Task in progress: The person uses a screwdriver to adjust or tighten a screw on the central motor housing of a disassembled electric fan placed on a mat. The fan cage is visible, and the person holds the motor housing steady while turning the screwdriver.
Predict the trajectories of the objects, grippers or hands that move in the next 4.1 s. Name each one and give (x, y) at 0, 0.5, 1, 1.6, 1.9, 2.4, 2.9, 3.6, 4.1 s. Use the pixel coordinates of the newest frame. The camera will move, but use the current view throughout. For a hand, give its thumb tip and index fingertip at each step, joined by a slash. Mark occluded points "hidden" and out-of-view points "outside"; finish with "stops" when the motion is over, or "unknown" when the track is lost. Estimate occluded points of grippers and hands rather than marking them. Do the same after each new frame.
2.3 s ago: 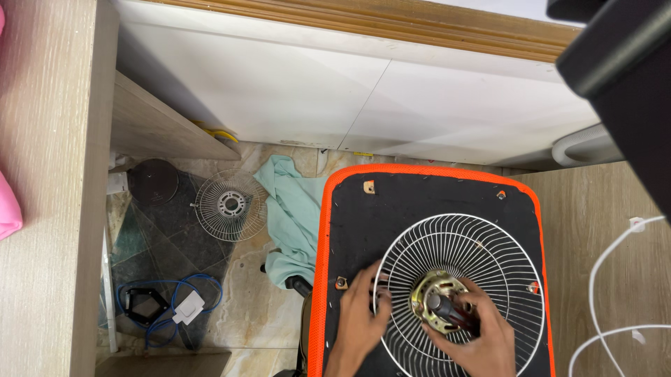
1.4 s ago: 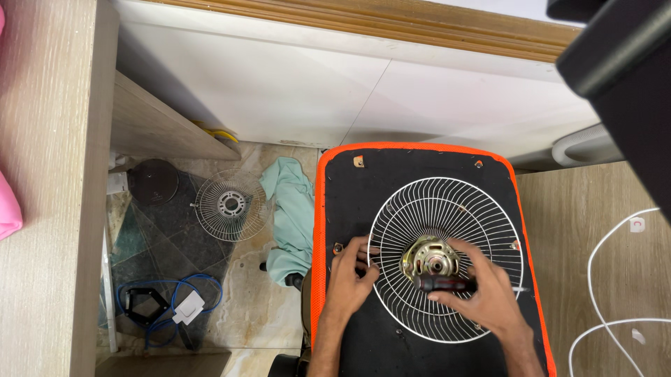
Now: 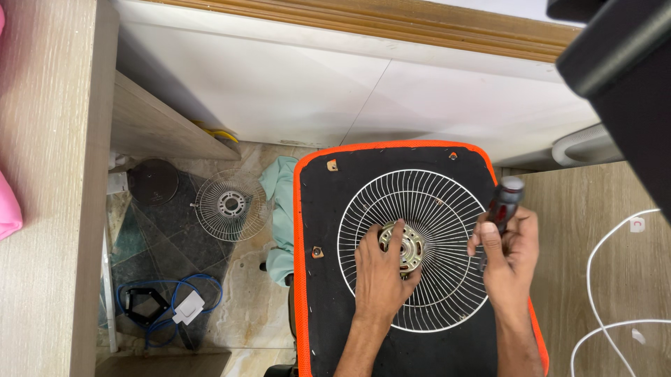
red and black screwdriver: (499, 218) (527, 243) (503, 241) (489, 238) (484, 238) (456, 224) (469, 228) (467, 231) (464, 226)
metal fan motor: (399, 249) (401, 245) (392, 234) stops
left hand: (417, 272)/(399, 224) (415, 268)/(399, 221) (412, 254)/(386, 211) (413, 256)/(392, 212) (413, 257)/(391, 211) (424, 252)/(394, 213) (421, 250)/(407, 220) (418, 257)/(409, 221) (418, 259)/(410, 220)
right hand: (483, 223)/(491, 210) (516, 246)/(529, 231) (488, 243)/(507, 227) (469, 240)/(484, 225) (462, 239)/(478, 224) (434, 234)/(445, 218) (443, 239)/(454, 221) (446, 243)/(455, 220) (445, 244)/(453, 220)

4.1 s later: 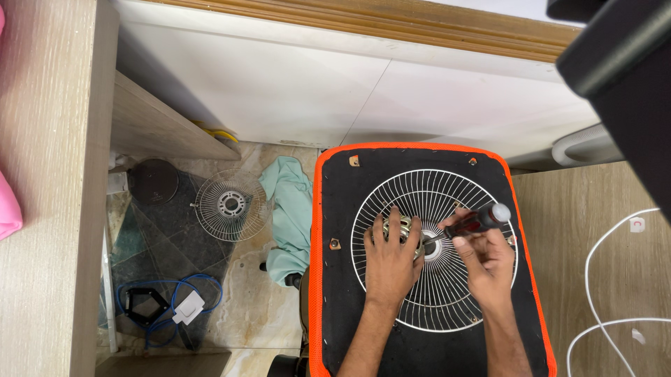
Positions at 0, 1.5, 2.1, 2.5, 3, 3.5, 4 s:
red and black screwdriver: (469, 224) (483, 227) (479, 228) (483, 228) (472, 228) stops
left hand: (422, 257)/(415, 219) (420, 258)/(415, 218) (422, 252)/(404, 211) stops
right hand: (450, 242)/(458, 218) (457, 243)/(463, 216) (452, 239)/(463, 214) (449, 241)/(458, 217) (448, 247)/(453, 223) (436, 239)/(452, 225) (442, 242)/(448, 224)

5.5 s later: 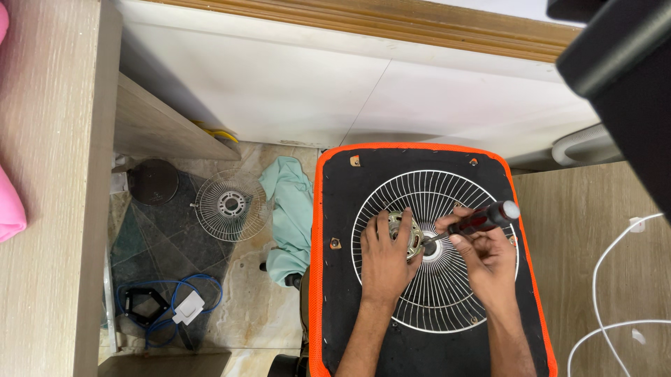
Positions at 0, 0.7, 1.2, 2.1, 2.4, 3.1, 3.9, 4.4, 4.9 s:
red and black screwdriver: (474, 223) (469, 221) (472, 227) (474, 203) (490, 214) (487, 221) (486, 218) (481, 220) (489, 215)
metal fan motor: (401, 234) (401, 233) (402, 233) (392, 213) (399, 218) (398, 217) stops
left hand: (420, 252)/(406, 211) (421, 251)/(406, 211) (422, 253)/(408, 211) (407, 229)/(398, 191) (404, 238)/(409, 199) (418, 238)/(396, 195) (419, 233)/(397, 192) (421, 230)/(393, 191) (405, 220)/(401, 189)
right hand: (451, 238)/(457, 214) (444, 242)/(453, 216) (446, 242)/(454, 220) (449, 213)/(452, 198) (468, 221)/(475, 206) (460, 226)/(475, 206) (459, 225)/(470, 205) (455, 227)/(470, 206) (470, 218)/(483, 196)

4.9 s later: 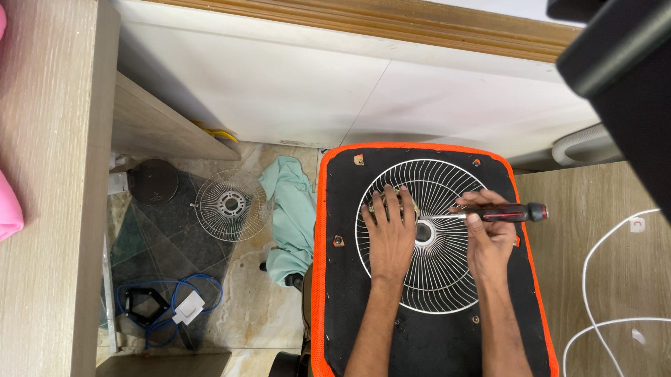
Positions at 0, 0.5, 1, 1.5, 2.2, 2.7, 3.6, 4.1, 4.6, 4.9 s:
left hand: (404, 220)/(399, 189) (402, 221)/(399, 190) (405, 221)/(399, 189) (401, 224)/(400, 189) (401, 223)/(401, 189) (400, 225)/(401, 190) (399, 228)/(400, 191) (414, 236)/(406, 193) (407, 225)/(394, 192) (414, 235)/(392, 190)

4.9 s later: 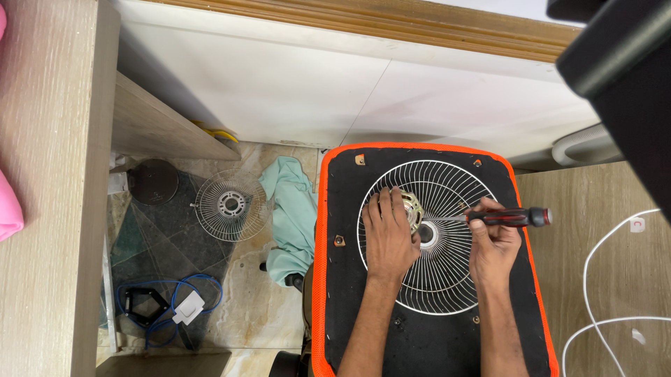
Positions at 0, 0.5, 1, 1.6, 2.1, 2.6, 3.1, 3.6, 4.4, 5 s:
metal fan motor: (401, 213) (399, 211) (400, 211) (400, 211) (400, 211) (400, 211) (400, 211) (400, 211) (401, 211) (413, 219)
left hand: (415, 235)/(392, 190) (415, 231)/(392, 190) (415, 232)/(392, 190) (412, 232)/(393, 189) (412, 231)/(391, 189) (412, 231)/(392, 189) (412, 231)/(392, 189) (413, 231)/(392, 189) (413, 232)/(392, 189) (422, 225)/(421, 195)

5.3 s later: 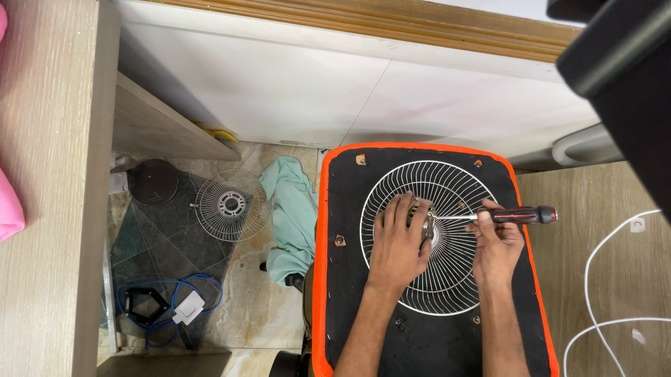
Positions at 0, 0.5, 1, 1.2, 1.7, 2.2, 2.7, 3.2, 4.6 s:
red and black screwdriver: (498, 216) (494, 218) (491, 227) (493, 227) (495, 226) (483, 224) stops
metal fan motor: (417, 225) (415, 233) (410, 238) (409, 241) (414, 251) (409, 234) stops
left hand: (426, 243)/(422, 202) (424, 247)/(404, 205) (423, 253)/(398, 217) (419, 251)/(399, 222) (422, 259)/(407, 224) (419, 245)/(395, 213) stops
right hand: (481, 212)/(486, 201) (478, 217)/(483, 206) (472, 228)/(481, 208) (480, 226)/(485, 212) (488, 230)/(492, 215) (480, 226)/(478, 216) (486, 223)/(486, 212) stops

